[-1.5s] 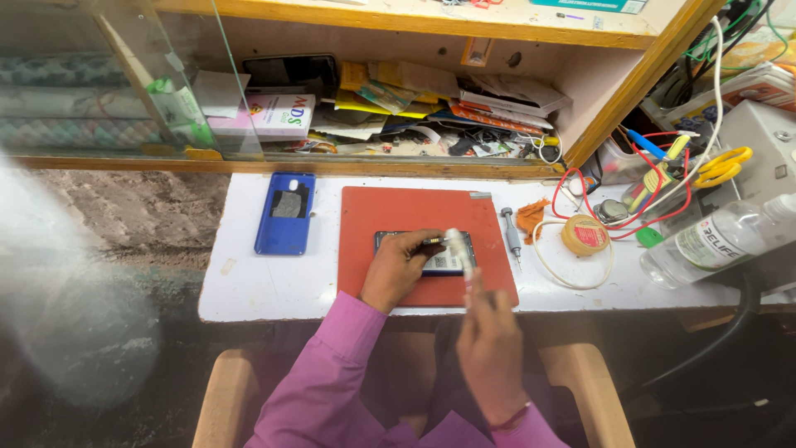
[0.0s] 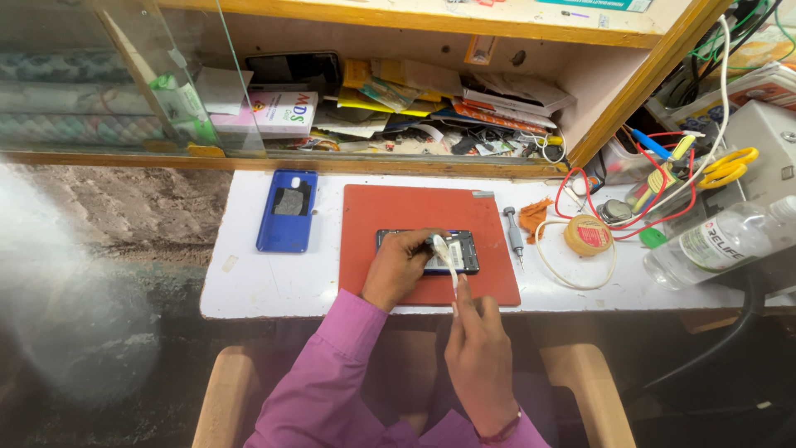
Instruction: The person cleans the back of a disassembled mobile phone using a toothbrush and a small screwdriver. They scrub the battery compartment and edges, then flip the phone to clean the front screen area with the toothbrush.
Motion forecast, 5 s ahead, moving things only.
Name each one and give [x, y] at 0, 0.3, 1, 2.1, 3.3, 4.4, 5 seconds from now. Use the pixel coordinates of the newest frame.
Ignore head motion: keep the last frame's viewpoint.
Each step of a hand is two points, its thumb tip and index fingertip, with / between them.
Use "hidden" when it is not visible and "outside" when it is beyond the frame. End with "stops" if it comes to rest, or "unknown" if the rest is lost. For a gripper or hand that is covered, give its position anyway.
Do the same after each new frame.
white and purple toothbrush: [455, 279] [456, 288] [630, 223] [619, 244] stops
opened mobile phone: [428, 251] [428, 251] [428, 251] [428, 251] [430, 249] [436, 250] [448, 220]
black phone battery: [425, 239] [429, 241] [429, 244] [514, 247] [465, 247] [472, 241] [545, 250]
left hand: [428, 253]/[443, 234] [424, 254]/[442, 234] [429, 255]/[445, 239] [405, 223]/[402, 209] [403, 281]/[391, 224] [423, 280]/[409, 237] [433, 247]/[440, 217]
right hand: [455, 311]/[461, 276] [459, 317]/[460, 284] [626, 230]/[632, 230] [520, 261]/[528, 232] [466, 256]/[489, 228] [488, 248]/[494, 230] [560, 260]/[572, 240]

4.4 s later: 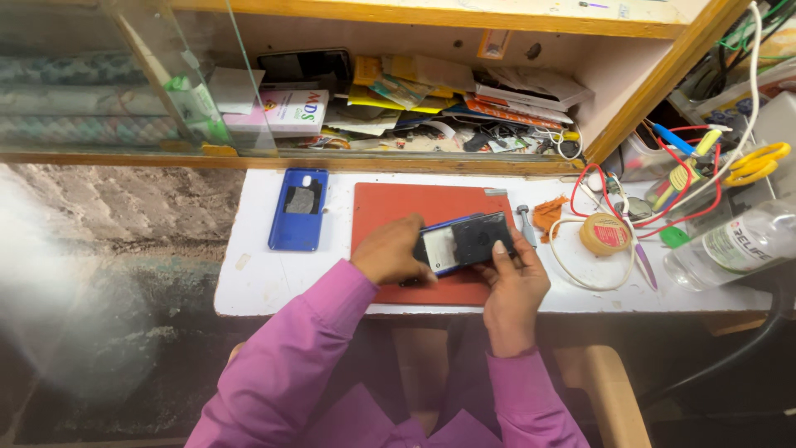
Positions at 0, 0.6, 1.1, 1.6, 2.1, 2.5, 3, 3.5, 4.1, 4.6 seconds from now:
opened mobile phone: [445, 248] [459, 218] [456, 215] stops
black phone battery: [483, 239] [558, 249] [487, 213] [458, 207] [456, 211] [456, 212] [455, 211] stops
left hand: [432, 279]/[419, 235] [443, 246]/[450, 215] stops
right hand: [499, 246]/[505, 228] [574, 259]/[587, 238] [506, 214]/[509, 189] [469, 202]/[464, 177] [466, 206]/[460, 179] [466, 208]/[461, 177] [460, 229]/[462, 182] [458, 220]/[458, 177] [460, 224]/[457, 181] [461, 226]/[458, 179]

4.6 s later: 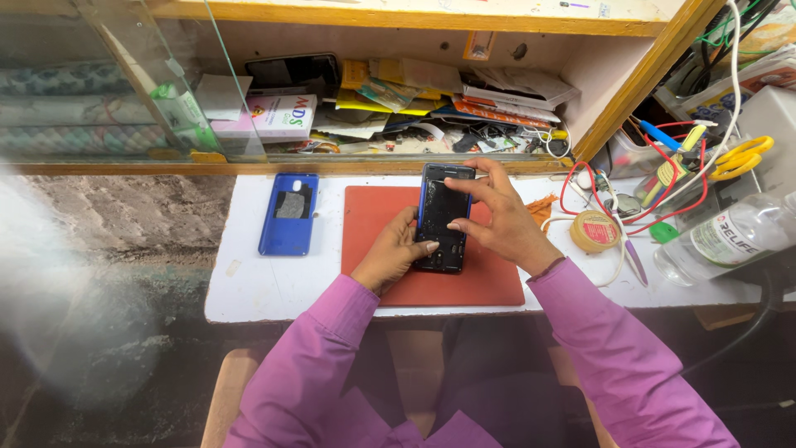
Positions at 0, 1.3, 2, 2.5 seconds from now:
opened mobile phone: [444, 218] [450, 223] [465, 208] [454, 235]
black phone battery: [446, 208] [453, 214] [475, 203] [463, 235]
left hand: [435, 246]/[437, 214] [438, 250]/[443, 219] [423, 224]/[419, 212] [412, 221]/[410, 210]
right hand: [452, 228]/[448, 182] [468, 191]/[459, 173] [513, 199]/[506, 180] [480, 230]/[488, 212]

